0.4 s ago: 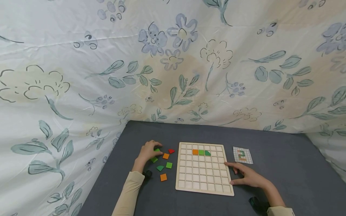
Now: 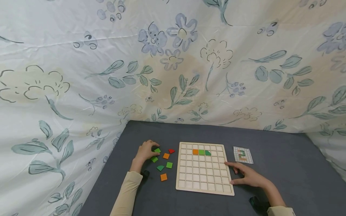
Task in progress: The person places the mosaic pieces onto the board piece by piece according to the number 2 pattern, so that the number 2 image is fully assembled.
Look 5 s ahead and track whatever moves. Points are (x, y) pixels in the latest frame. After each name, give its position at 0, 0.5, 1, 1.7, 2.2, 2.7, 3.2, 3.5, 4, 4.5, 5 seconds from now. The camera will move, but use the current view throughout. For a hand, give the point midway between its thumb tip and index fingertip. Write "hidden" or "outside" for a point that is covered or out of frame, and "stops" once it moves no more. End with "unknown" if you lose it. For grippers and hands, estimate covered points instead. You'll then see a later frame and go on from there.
light green square tile: (157, 151) (157, 151) (157, 151) (164, 149) (168, 149) (174, 148) (178, 149) (182, 149) (189, 151) (196, 152) (201, 154)
left hand: (160, 151) (158, 152) (158, 152) (164, 150) (169, 150) (174, 150) (179, 151) (183, 151) (190, 152) (197, 154) (202, 156)

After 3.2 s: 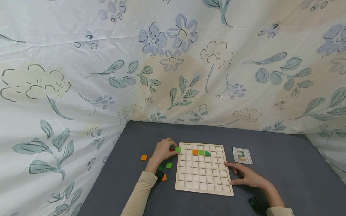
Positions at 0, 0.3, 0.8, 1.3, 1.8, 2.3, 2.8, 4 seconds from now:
light green square tile: (178, 149) (181, 149) (188, 151) (195, 152) (201, 155) (204, 157) (207, 158) (208, 159)
left hand: (179, 151) (182, 151) (190, 152) (197, 155) (202, 157) (206, 158) (208, 160) (209, 160)

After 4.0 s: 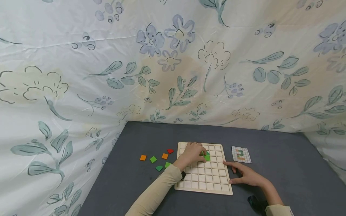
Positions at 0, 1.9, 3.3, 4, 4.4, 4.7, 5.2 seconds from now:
left hand: (208, 160) (186, 157) (171, 161) (164, 166) (162, 169) (160, 169) (158, 168)

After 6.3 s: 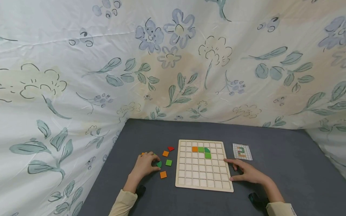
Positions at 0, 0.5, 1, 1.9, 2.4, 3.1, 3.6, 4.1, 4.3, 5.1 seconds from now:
dark green quarter-circle tile: (159, 164) (159, 164) (161, 162) (177, 160) (184, 160) (193, 160) (199, 160) (204, 160) (204, 161) (208, 161)
left hand: (161, 167) (159, 167) (161, 165) (177, 162) (185, 162) (194, 162) (200, 163) (205, 163) (206, 163) (209, 164)

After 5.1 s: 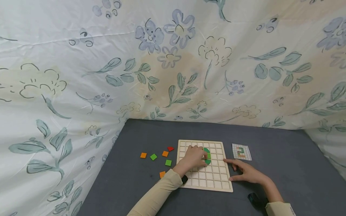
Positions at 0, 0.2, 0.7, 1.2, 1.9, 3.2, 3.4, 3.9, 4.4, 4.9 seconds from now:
left hand: (209, 164) (209, 164) (208, 164) (208, 163) (199, 160) (176, 157) (173, 157) (165, 158) (158, 158) (154, 157)

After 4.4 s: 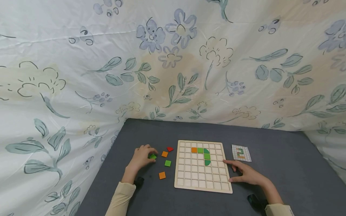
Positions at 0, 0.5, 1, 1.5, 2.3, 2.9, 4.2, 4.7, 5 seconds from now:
light green square tile: (153, 157) (153, 157) (153, 157) (155, 157) (157, 157) (162, 156) (176, 156) (184, 156) (188, 156)
left hand: (157, 158) (154, 158) (154, 158) (155, 158) (158, 158) (162, 157) (177, 157) (184, 157) (189, 158)

